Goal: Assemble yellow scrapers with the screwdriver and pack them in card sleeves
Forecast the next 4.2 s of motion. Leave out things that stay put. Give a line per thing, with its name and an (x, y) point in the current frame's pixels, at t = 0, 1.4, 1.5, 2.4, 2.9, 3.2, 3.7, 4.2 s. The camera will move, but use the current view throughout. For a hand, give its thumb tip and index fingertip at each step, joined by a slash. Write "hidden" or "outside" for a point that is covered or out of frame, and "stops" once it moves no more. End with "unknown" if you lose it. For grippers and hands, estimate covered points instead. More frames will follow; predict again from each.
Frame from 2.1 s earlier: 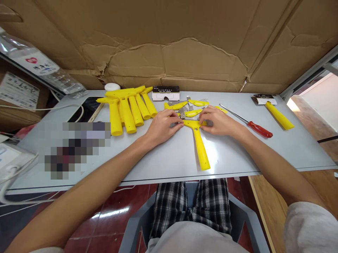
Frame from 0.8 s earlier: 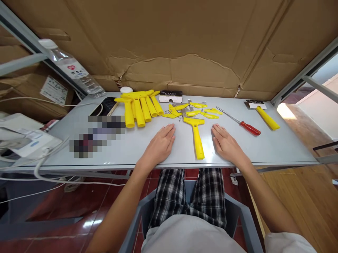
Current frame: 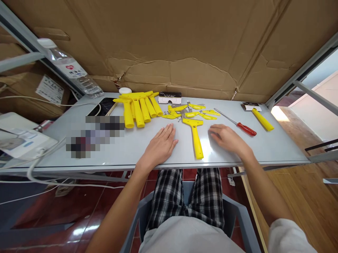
left hand: (176, 140)/(176, 130) (170, 114)/(175, 117) (170, 115)/(175, 117) (174, 117)/(179, 120) stops
right hand: (212, 133)/(207, 130) (204, 113)/(203, 114) (204, 113)/(203, 114) (187, 120)/(186, 121) (188, 121)/(187, 122) (191, 119)/(187, 121) (195, 121)/(187, 124) (195, 120)/(186, 124)

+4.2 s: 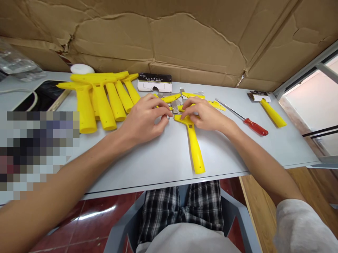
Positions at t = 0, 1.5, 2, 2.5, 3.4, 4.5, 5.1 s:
yellow scraper: (194, 142) (194, 142) (194, 142) (194, 142) (194, 141) (188, 131) (188, 130)
left hand: (166, 115)/(172, 119) (165, 116)/(170, 115) (169, 116)/(170, 115) (170, 116)/(168, 118) (202, 150)/(194, 142) (193, 133)/(183, 118) (188, 132)/(183, 119)
right hand: (192, 117)/(180, 121) (198, 108)/(188, 111) (203, 103)/(195, 104) (205, 102)/(196, 103) (204, 102)/(199, 102) (202, 102)/(197, 103) (192, 117)/(191, 116)

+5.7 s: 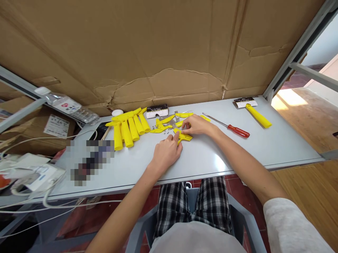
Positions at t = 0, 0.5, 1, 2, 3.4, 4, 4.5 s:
yellow scraper: (179, 141) (178, 142) (178, 143) (156, 134) (155, 141) stops
left hand: (179, 143)/(178, 133) (177, 145)/(176, 134) (176, 146)/(176, 134) (167, 134)/(163, 131) (166, 136)/(164, 136) (167, 137)/(163, 137) (165, 135)/(164, 133)
right hand: (183, 132)/(183, 130) (185, 133)/(185, 133) (183, 139)/(185, 135) (195, 121)/(194, 121) (173, 126)/(175, 127) (183, 115)/(187, 116) (234, 125)/(233, 121)

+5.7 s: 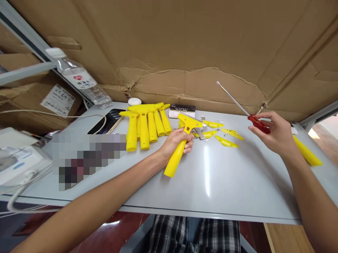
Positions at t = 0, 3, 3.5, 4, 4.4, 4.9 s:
red-handled screwdriver: (250, 117) hidden (251, 131) (251, 131) (250, 129) (249, 130)
left hand: (195, 138)/(187, 135) (198, 144)/(193, 139) stops

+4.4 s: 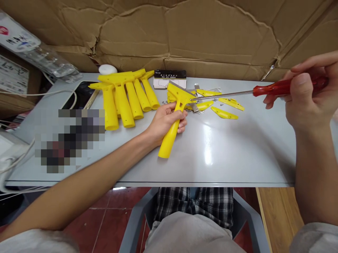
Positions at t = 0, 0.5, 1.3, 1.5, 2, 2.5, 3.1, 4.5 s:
right hand: (290, 80)/(290, 77) (287, 75)/(279, 88) (304, 68)/(291, 85) (300, 70)/(288, 85) (298, 71)/(286, 85) (261, 101)/(280, 81) (265, 95)/(289, 75) (263, 93)/(282, 72)

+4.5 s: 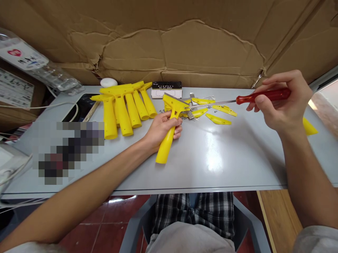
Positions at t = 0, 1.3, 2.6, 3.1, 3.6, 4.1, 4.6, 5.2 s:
right hand: (249, 101)/(263, 83) (244, 107)/(271, 70) (249, 101)/(270, 77) (248, 101)/(269, 79) (244, 106)/(269, 79) (243, 105)/(266, 85) (239, 113)/(269, 88) (246, 107)/(274, 85)

